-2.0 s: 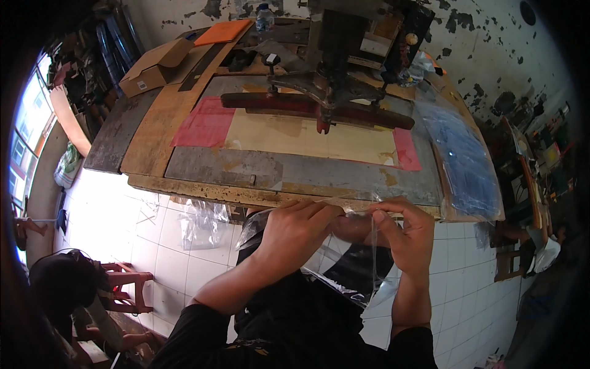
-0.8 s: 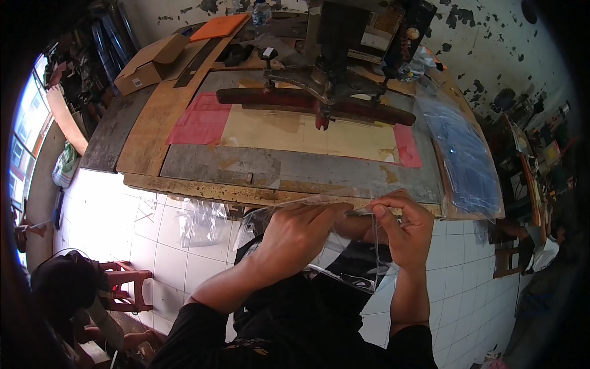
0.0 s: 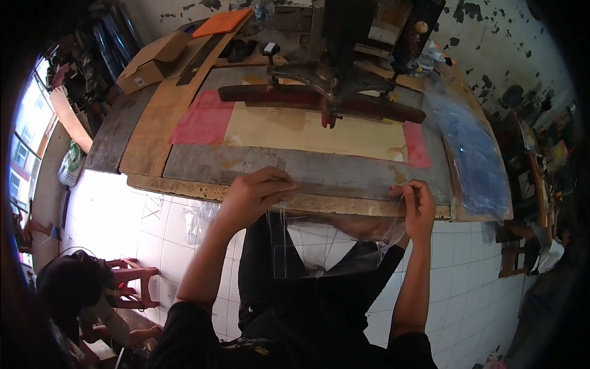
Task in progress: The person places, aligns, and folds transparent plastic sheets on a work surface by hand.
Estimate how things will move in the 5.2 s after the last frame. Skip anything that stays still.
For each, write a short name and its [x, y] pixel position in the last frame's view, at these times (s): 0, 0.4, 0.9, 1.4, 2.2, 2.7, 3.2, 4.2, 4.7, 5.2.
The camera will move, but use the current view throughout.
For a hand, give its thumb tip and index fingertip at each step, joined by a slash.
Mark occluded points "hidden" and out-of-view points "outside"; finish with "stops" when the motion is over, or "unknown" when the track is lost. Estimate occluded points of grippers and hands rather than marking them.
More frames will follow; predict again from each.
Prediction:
folded clear plastic sheet: [337, 231] [335, 221] [332, 217] [333, 219] [329, 218] [334, 218] [337, 222] [331, 218] [325, 178] [326, 179]
left hand: [284, 192]/[293, 180] [284, 175]/[281, 155] [280, 175]/[278, 168] [279, 172]/[281, 171] [275, 171]/[283, 169] [270, 162]/[279, 165] [266, 179]/[272, 178] [259, 148]/[262, 150] [272, 120]/[268, 118] [270, 125]/[270, 121]
right hand: [407, 186]/[404, 187] [408, 179]/[405, 180] [410, 179]/[407, 181] [412, 181]/[408, 182] [410, 180]/[405, 182] [411, 183]/[407, 184] [411, 199]/[407, 198] [415, 164]/[415, 168] [379, 132]/[385, 133] [382, 136]/[382, 134]

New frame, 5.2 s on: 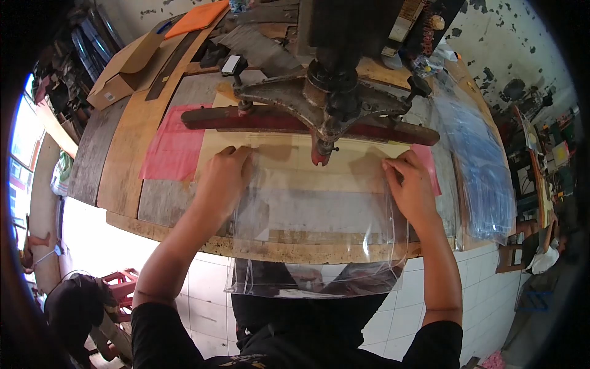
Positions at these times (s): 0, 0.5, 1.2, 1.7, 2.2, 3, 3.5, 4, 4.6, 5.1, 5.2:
folded clear plastic sheet: [318, 224] [322, 218] [319, 214] [312, 210] [312, 210] [316, 213] [322, 214] stops
left hand: [248, 158]/[248, 151] [250, 159]/[249, 146] [251, 155]/[251, 143] [249, 156]/[246, 145] [251, 156]/[248, 146] [239, 204]/[241, 187] [234, 203]/[235, 189] stops
right hand: [387, 166]/[386, 162] [390, 165]/[386, 156] [390, 162]/[387, 151] [389, 162]/[385, 151] [391, 162]/[387, 150] [400, 203]/[398, 188] [409, 203]/[406, 197] stops

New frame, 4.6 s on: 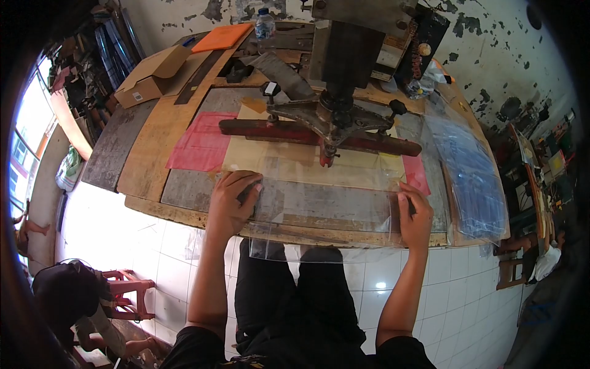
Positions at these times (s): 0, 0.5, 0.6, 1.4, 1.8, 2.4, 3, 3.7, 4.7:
folded clear plastic sheet: [327, 203] [327, 202] [327, 202] [327, 204] [336, 226] [348, 228] [343, 236] [341, 238] [343, 241]
left hand: [258, 187]/[259, 177] [258, 188]/[258, 178] [258, 189]/[258, 178] [259, 194]/[258, 181] [259, 189]/[256, 165] [284, 177]/[277, 150] [286, 184]/[291, 164] [278, 185]/[277, 164] [288, 188]/[280, 159]
right hand: [401, 195]/[402, 194] [401, 195]/[402, 193] [401, 195]/[402, 193] [395, 182]/[399, 171] [408, 199]/[412, 182] [425, 211]/[431, 196] [419, 209]/[425, 194] [407, 214]/[417, 193] [417, 212]/[414, 206]

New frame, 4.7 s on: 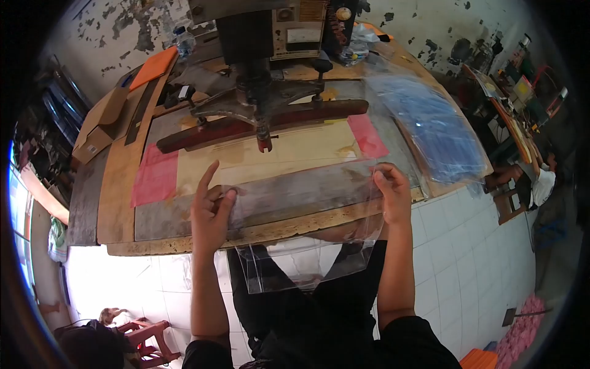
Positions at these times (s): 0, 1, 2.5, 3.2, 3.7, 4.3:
folded clear plastic sheet: [306, 226] [286, 236] [202, 279] [204, 268] hidden hidden
left hand: [233, 190]/[219, 164] [212, 224]/[205, 223] [133, 284]/[133, 283] [189, 255]/[180, 247] [188, 281]/[195, 278] [200, 234]/[189, 219]
right hand: [375, 173]/[371, 169] [365, 196]/[354, 167] [366, 184]/[358, 176] [361, 189]/[354, 183] [449, 158]/[457, 147] [444, 177]/[446, 175]

